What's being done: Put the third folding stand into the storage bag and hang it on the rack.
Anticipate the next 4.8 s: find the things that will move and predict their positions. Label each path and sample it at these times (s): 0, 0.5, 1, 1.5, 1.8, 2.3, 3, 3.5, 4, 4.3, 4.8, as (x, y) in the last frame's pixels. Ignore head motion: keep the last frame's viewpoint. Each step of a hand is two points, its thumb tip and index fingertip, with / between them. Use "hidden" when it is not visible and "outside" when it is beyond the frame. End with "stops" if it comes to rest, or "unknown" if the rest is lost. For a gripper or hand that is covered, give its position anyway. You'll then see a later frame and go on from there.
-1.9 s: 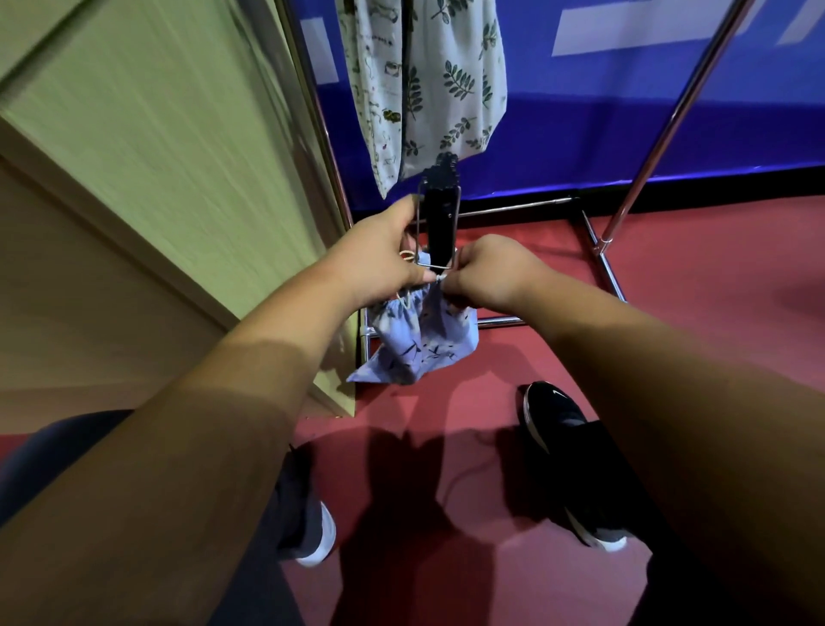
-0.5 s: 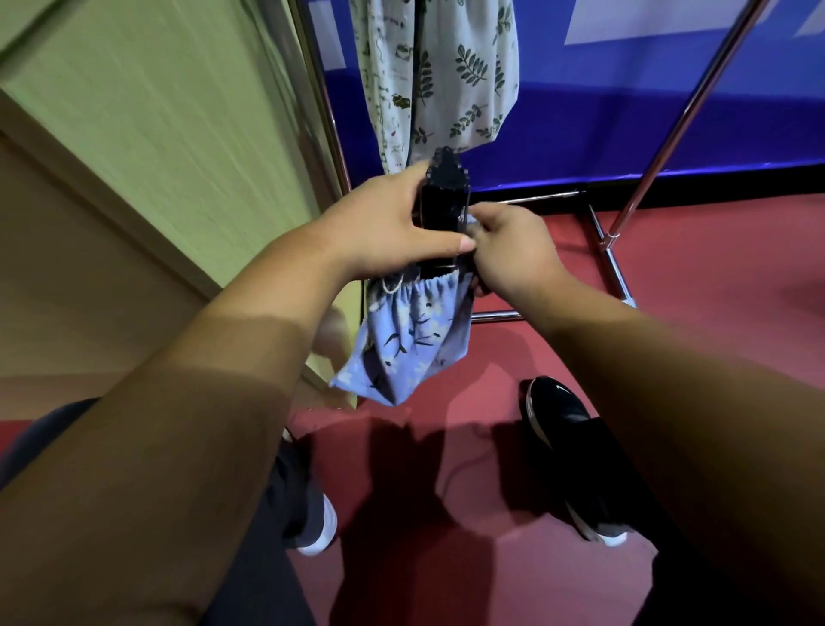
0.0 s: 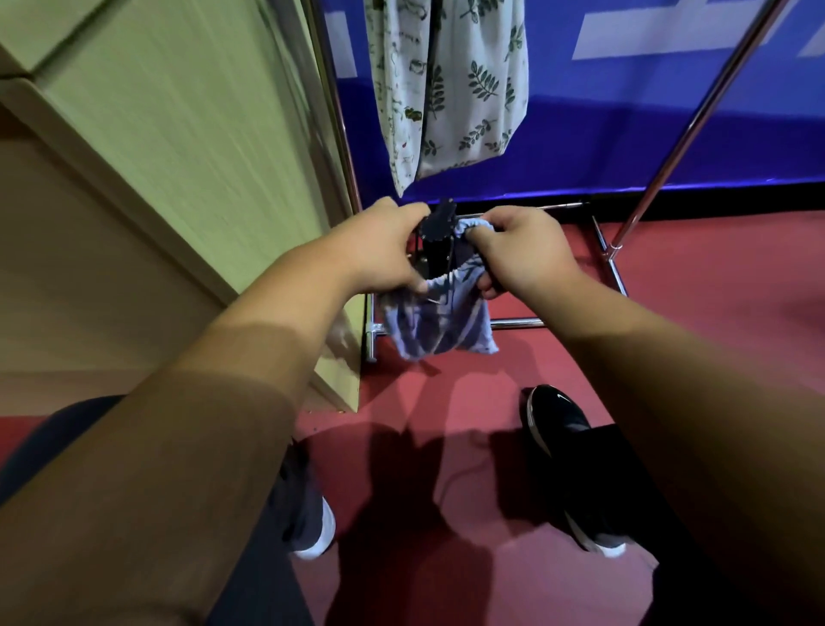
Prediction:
light blue patterned drawstring bag: (438, 307) (444, 307) (463, 301) (444, 324) (438, 343) (422, 324) (449, 335) (442, 323) (420, 333) (430, 312) (438, 294)
black folding stand: (438, 248) (444, 248) (458, 265) (473, 297) (464, 314) (457, 312) (458, 272) (459, 278) (444, 283) (439, 263) (462, 224)
left hand: (426, 285)/(429, 233) (380, 249)/(390, 256) (385, 236)/(397, 242) (391, 257)/(387, 268) (382, 272)/(374, 294) (386, 199)/(382, 211) (421, 223)/(430, 200) (422, 166)/(439, 203) (420, 169)/(431, 211) (421, 154)/(430, 208) (359, 89)/(374, 157)
right hand: (479, 231)/(468, 245) (499, 239)/(494, 256) (505, 255)/(504, 271) (507, 283)/(511, 298) (496, 295)/(494, 301) (489, 300)/(496, 307) (489, 242)/(472, 236) (488, 259)/(454, 236) (457, 251)/(442, 223) (446, 206)/(443, 236) (531, 134)/(519, 185)

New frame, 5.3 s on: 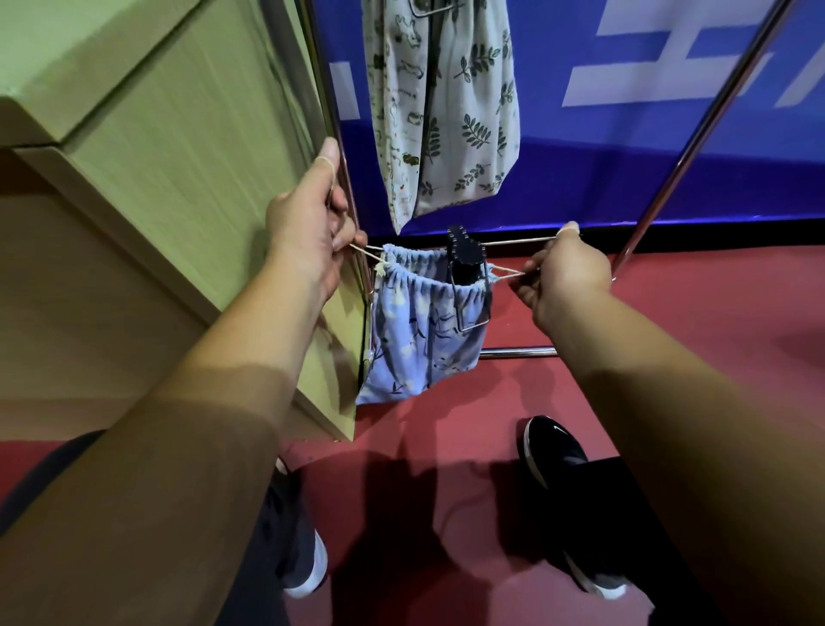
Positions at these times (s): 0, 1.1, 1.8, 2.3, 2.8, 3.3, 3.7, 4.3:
light blue patterned drawstring bag: (423, 325) (422, 359) (416, 377) (413, 366) (405, 393) (417, 352) (437, 377) (430, 394)
black folding stand: (464, 265) (453, 298) (431, 305) (424, 326) (418, 324) (433, 299) (441, 329) (438, 345)
left hand: (340, 149)/(340, 205) (401, 179)/(383, 253) (381, 168)/(363, 248) (420, 180)/(377, 258) (390, 184)/(347, 262) (438, 191)/(420, 236) (453, 219)/(450, 241) (467, 265)/(433, 275)
right hand: (566, 228)/(540, 250) (532, 213)/(513, 262) (519, 199)/(508, 259) (471, 236)/(491, 276) (500, 208)/(517, 257) (441, 183)/(454, 252) (455, 200)/(439, 231) (437, 241)/(428, 248)

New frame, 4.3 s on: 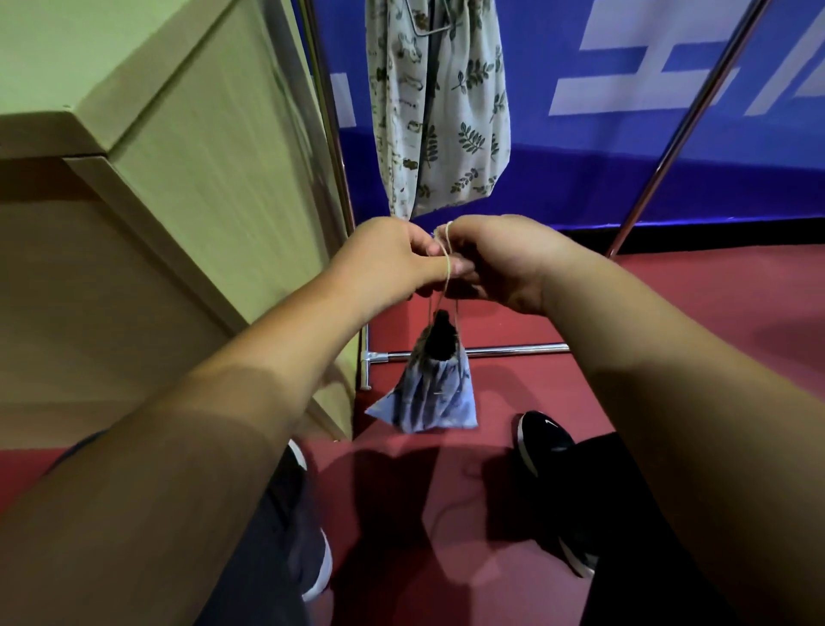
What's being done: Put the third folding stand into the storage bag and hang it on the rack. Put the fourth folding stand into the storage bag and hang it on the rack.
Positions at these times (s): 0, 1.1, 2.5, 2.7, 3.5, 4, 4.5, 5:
light blue patterned drawstring bag: (432, 387) (467, 444) (692, 41) outside (557, 30) (544, 49) stops
black folding stand: (441, 339) (465, 356) outside outside outside outside stops
left hand: (468, 263)/(436, 273) (472, 285)/(450, 313) outside outside outside outside outside outside
right hand: (439, 241)/(431, 248) (489, 268)/(486, 272) outside outside outside outside outside outside

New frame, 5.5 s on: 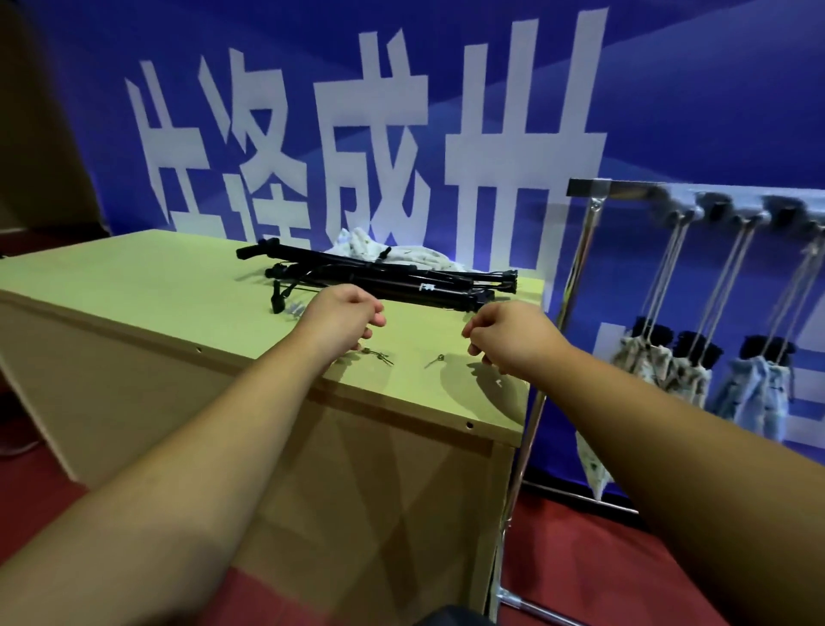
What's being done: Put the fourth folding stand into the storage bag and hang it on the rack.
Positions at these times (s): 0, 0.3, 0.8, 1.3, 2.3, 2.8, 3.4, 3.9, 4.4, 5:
white cartoon-print drawstring bag: (406, 256) (406, 256) (437, 256) (436, 221) (554, 238) (697, 377) (632, 489) (545, 486) (454, 520) (384, 526)
left hand: (366, 307)/(383, 308) (423, 263)/(436, 266) (438, 264)/(439, 276) (438, 220)/(435, 202) (569, 133)/(594, 103) (648, 235)/(668, 213) (648, 418)/(665, 390) (458, 412)/(465, 425) (406, 451)/(396, 448) (432, 438)/(413, 450)
right hand: (479, 328)/(465, 333) (469, 290)/(455, 295) (465, 290)/(464, 285) (465, 283)/(471, 276) (618, 99)/(605, 153) outside (662, 415)/(687, 458) (612, 398)/(603, 432) (545, 468)/(589, 523) (447, 377)/(433, 341)

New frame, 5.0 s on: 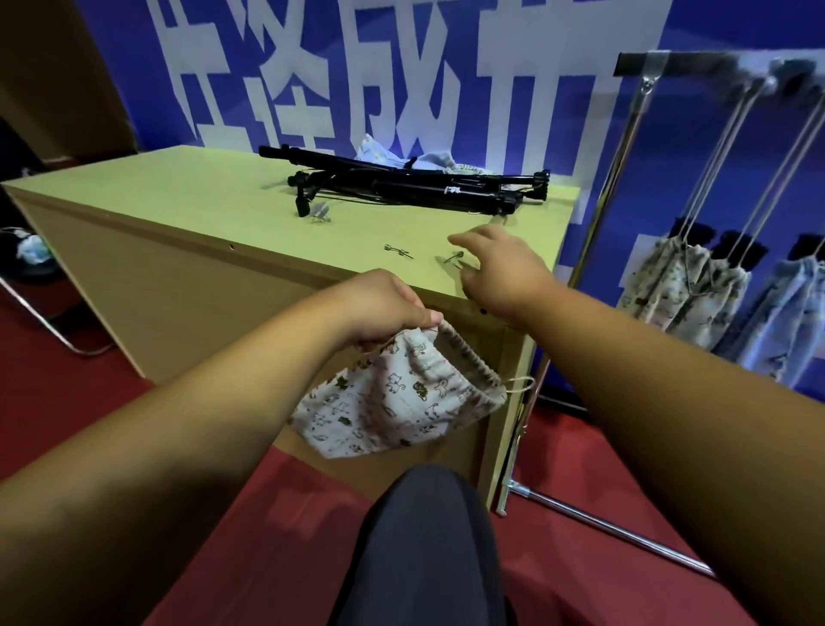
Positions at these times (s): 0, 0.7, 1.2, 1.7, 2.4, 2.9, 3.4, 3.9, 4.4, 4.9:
white cartoon-print drawstring bag: (400, 394) (431, 402) (446, 393) (490, 407) (622, 455) (596, 534) (584, 568) stops
small metal pin: (452, 257) (469, 261) (483, 265) (578, 349) hidden hidden hidden (645, 408) hidden hidden
left hand: (445, 317)/(427, 329) (450, 315)/(435, 330) (472, 313)/(458, 327) (541, 321)/(527, 336) (659, 378)/(642, 399) (590, 488)/(587, 496) (587, 475)/(577, 475) (633, 400)/(644, 413) (563, 248)/(570, 254) (521, 262)/(529, 246)
right hand: (464, 267)/(452, 233) (477, 270)/(470, 265) (492, 264)/(499, 277) (596, 338)/(582, 358) (725, 414)/(680, 380) (656, 516)/(636, 476) (627, 485)/(608, 490) (658, 405)/(637, 411) (655, 257)/(623, 265) (548, 221)/(530, 225)

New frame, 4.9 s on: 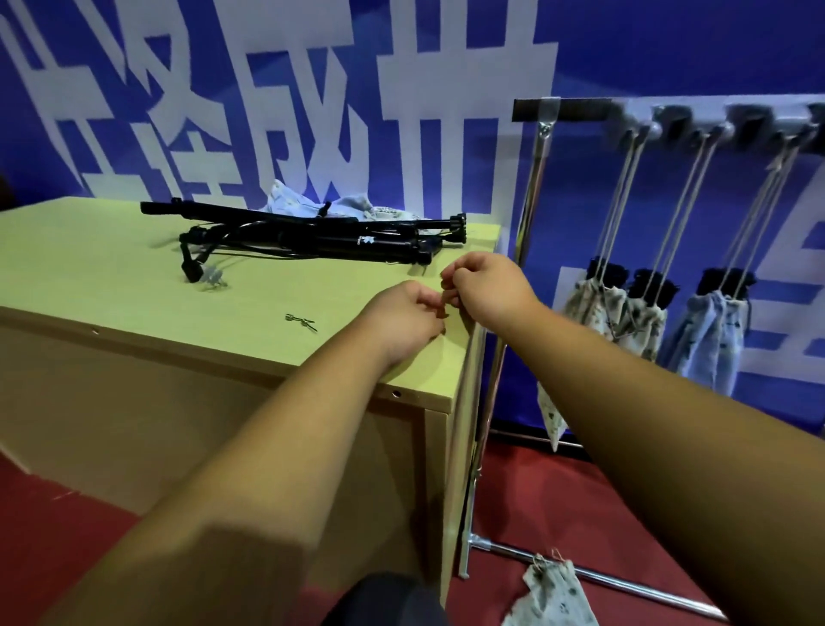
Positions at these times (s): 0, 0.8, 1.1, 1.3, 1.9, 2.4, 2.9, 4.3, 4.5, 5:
black folding stand with white logo: (316, 244) (316, 244) (312, 243) (312, 247) (303, 257) (302, 216) (308, 202) (298, 230) (291, 220) (335, 137)
left hand: (439, 323)/(445, 305) (412, 300)/(416, 302) (372, 249)/(382, 255) (354, 240)/(366, 226) (316, 277)/(346, 242) (348, 235)/(378, 213) (237, 208)/(220, 152) (241, 171)/(241, 168) (230, 151)/(241, 149) (318, 245)/(299, 229)
right hand: (463, 275)/(444, 281) (413, 260)/(417, 238) (406, 258)/(413, 238) (409, 242)/(413, 248) (405, 251)/(410, 243) (395, 257)/(414, 226) (406, 250)/(425, 248) (396, 259)/(412, 248) (395, 259)/(412, 247) (417, 235)/(436, 244)

